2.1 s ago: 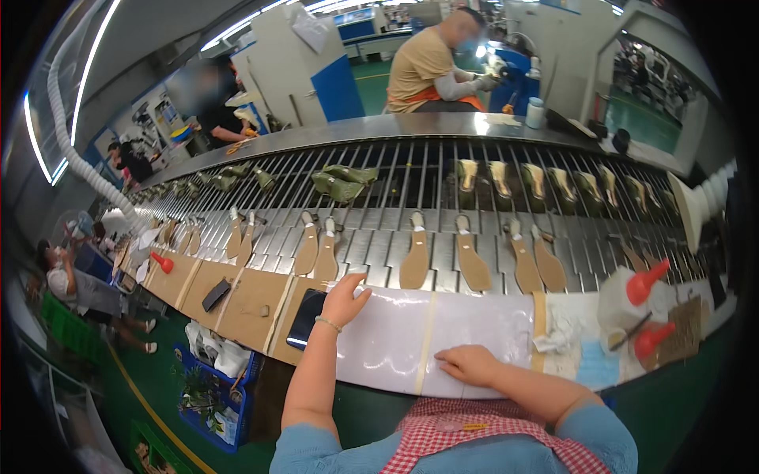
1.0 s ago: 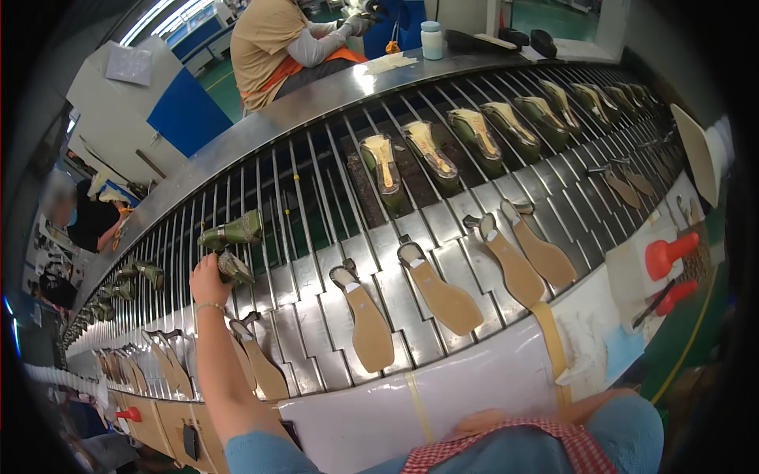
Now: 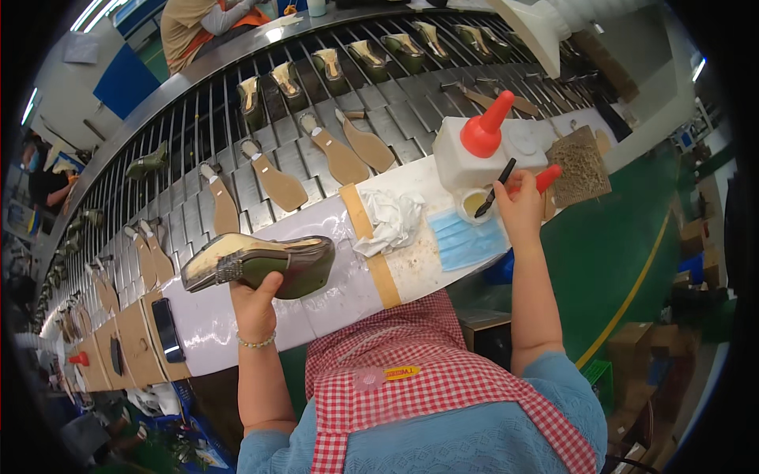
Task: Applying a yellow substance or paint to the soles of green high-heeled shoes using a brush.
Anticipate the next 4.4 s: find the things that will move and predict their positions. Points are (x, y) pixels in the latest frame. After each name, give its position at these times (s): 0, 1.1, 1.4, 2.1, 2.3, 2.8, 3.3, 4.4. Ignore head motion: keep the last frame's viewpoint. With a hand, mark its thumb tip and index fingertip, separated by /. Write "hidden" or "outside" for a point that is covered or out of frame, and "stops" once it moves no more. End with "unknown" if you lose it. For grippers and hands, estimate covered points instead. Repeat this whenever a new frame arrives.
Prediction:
green high-heeled shoe: (261, 264) (272, 268) (274, 275) (273, 281) (273, 285) (273, 289) (310, 307) (317, 312)
black-handled brush: (496, 188) (492, 191) (497, 204) (486, 203) (488, 206) (487, 214) (522, 217) (360, 338)
left hand: (275, 275)/(255, 246) (317, 271)/(286, 237) (317, 276)/(286, 241) (317, 283)/(284, 247) (315, 284)/(278, 251) (316, 287)/(272, 257) (330, 309)/(291, 279) (328, 307)/(300, 290)
right hand: (500, 182)/(512, 178) (499, 185)/(508, 181) (491, 211)/(495, 199) (481, 210)/(487, 201) (481, 214)/(488, 202) (483, 220)/(489, 211) (533, 220)/(524, 218) (348, 346)/(346, 329)

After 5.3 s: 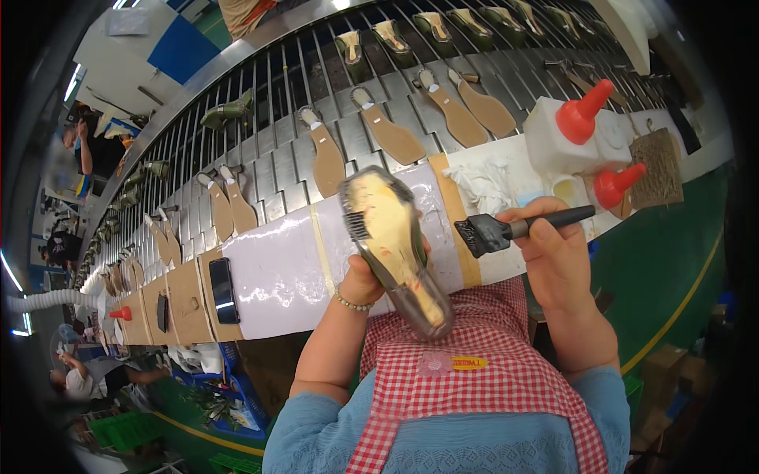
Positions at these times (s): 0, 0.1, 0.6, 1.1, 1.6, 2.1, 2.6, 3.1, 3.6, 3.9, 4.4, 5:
green high-heeled shoe: (394, 249) (408, 259) (428, 275) (425, 281) (414, 281) (374, 267) (374, 262) (405, 258) (420, 272) (419, 278) (417, 282) (337, 265)
black-handled brush: (522, 226) (511, 226) (482, 288) (488, 281) (583, 228) (573, 197) (584, 211) (614, 209) (473, 324) (464, 327) (462, 336) (481, 292)
left hand: (347, 264)/(420, 220) (366, 273)/(428, 240) (396, 306)/(442, 264) (392, 309)/(440, 267) (377, 304)/(423, 271) (325, 270)/(398, 242) (324, 261)/(400, 237) (358, 236)/(424, 238) (375, 260)/(436, 258) (381, 268)/(436, 260) (379, 275)/(434, 267) (326, 290)/(358, 233)
right hand: (533, 227)/(523, 211) (515, 227)/(509, 209) (465, 294)/(475, 276) (473, 298)/(479, 277) (572, 235)/(578, 219) (572, 203)/(578, 192) (593, 207)/(587, 209) (629, 222)/(622, 209) (460, 343)/(461, 323) (451, 345)/(454, 327) (444, 346)/(452, 329) (481, 308)/(486, 270)

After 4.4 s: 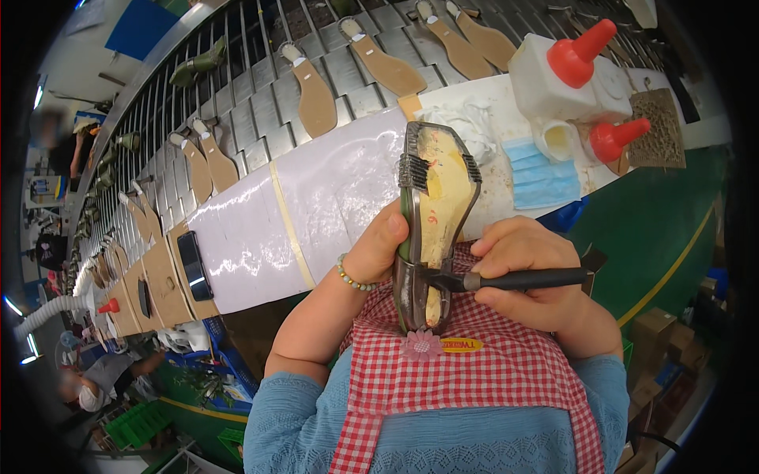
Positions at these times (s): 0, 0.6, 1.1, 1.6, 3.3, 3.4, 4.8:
green high-heeled shoe: (434, 222) (339, 208) (351, 252) (352, 257) (286, 261) (283, 260) (304, 283)
black-handled brush: (500, 281) (527, 227) (436, 190) (405, 199) (445, 132) (441, 126) (467, 141)
left hand: (394, 214)/(447, 205) (330, 238)/(360, 170) (366, 240)/(328, 237) (367, 249)/(327, 246) (224, 256)/(269, 219) (225, 259)/(270, 223) (246, 273)/(289, 237)
right hand: (478, 293)/(490, 272) (529, 246)/(530, 202) (420, 198)/(421, 183) (393, 208)/(395, 200) (477, 124)/(443, 112) (471, 122)/(435, 110) (500, 135)/(468, 123)

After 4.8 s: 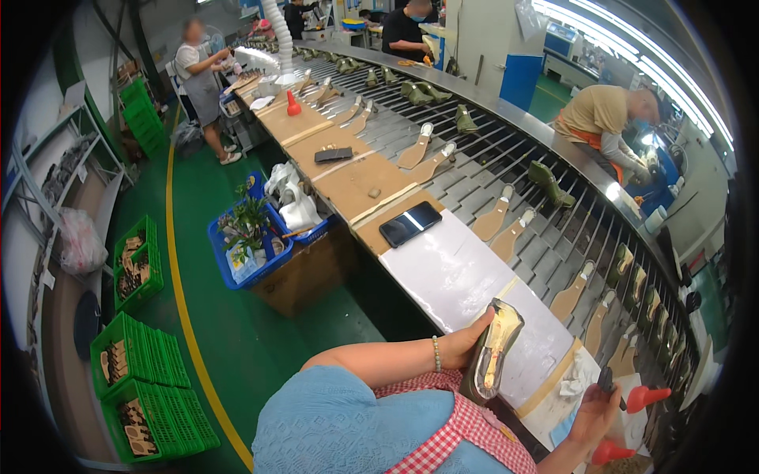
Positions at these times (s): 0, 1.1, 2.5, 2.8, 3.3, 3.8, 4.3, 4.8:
green high-heeled shoe: (492, 351) (314, 245) (493, 255) (559, 231) (602, 218) (607, 241) (605, 243) (593, 233)
black-handled brush: (610, 386) (605, 363) (596, 366) (605, 368) (606, 362) (603, 344) (604, 350) (606, 350)
left hand: (493, 307)/(515, 328) (268, 241)/(297, 227) (472, 213)/(498, 226) (546, 195)/(562, 208) (601, 205)/(603, 210) (599, 234)/(598, 223) (592, 251)/(597, 239) (573, 224)/(577, 220)
right hand: (619, 394)/(617, 381) (619, 372)/(614, 360) (606, 369)/(602, 363) (614, 372)/(609, 366) (613, 364)/(608, 362) (610, 347)/(602, 345) (611, 352)/(603, 351) (614, 350)/(606, 352)

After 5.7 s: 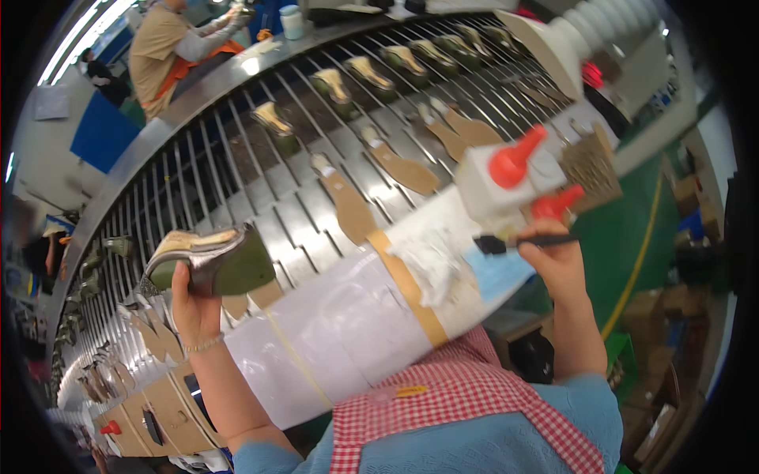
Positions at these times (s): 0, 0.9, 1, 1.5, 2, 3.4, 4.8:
green high-heeled shoe: (208, 262) (326, 354) (329, 357) (359, 376) (384, 370) (324, 361) (383, 396)
black-handled brush: (524, 242) (525, 236) (534, 237) (525, 233) (457, 370) (451, 375) (429, 398)
left hand: (183, 265)/(185, 246) (361, 347)/(320, 319) (363, 350)/(325, 322) (390, 366)/(339, 340) (404, 363)/(358, 344) (352, 382)/(330, 347) (394, 428)/(398, 382)
right hand: (519, 250)/(522, 236) (522, 243)/(524, 234) (531, 240)/(533, 232) (543, 231)/(533, 238) (452, 381)/(447, 366) (450, 386)/(446, 368) (414, 408)/(417, 398)

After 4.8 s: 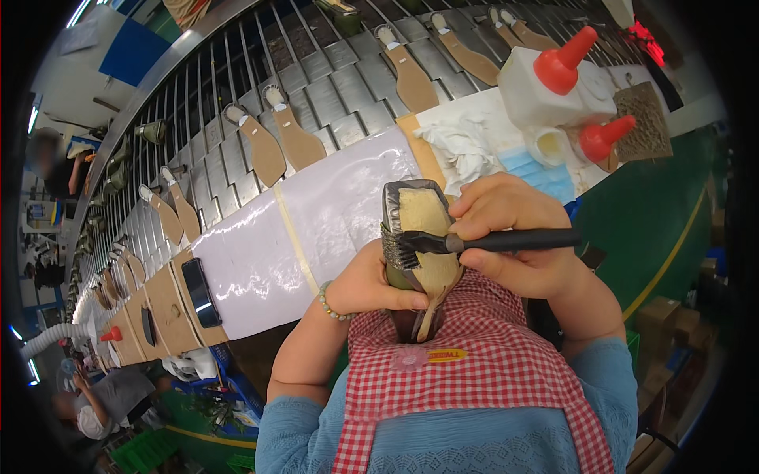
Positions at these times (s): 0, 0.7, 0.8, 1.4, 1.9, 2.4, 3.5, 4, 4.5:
green high-heeled shoe: (421, 255) (357, 231) (344, 229) (345, 229) (393, 223) (403, 243) (388, 251) (331, 279) (342, 290)
black-handled brush: (486, 242) (585, 155) (574, 153) (575, 162) (601, 173) (475, 299) (464, 327) (454, 239) (397, 249)
left hand: (427, 304)/(438, 248) (317, 224)/(361, 206) (295, 220)/(349, 204) (295, 216)/(355, 207) (344, 197)/(396, 192) (380, 227)/(407, 209) (359, 238)/(388, 217) (367, 290)/(321, 244) (375, 304)/(323, 267)
right hand: (465, 257)/(473, 237) (579, 162)/(586, 152) (569, 159)/(576, 149) (586, 157)/(578, 159) (624, 176)/(607, 168) (461, 319)/(459, 300) (448, 341)/(451, 324) (446, 244)/(446, 224) (386, 258)/(385, 244)

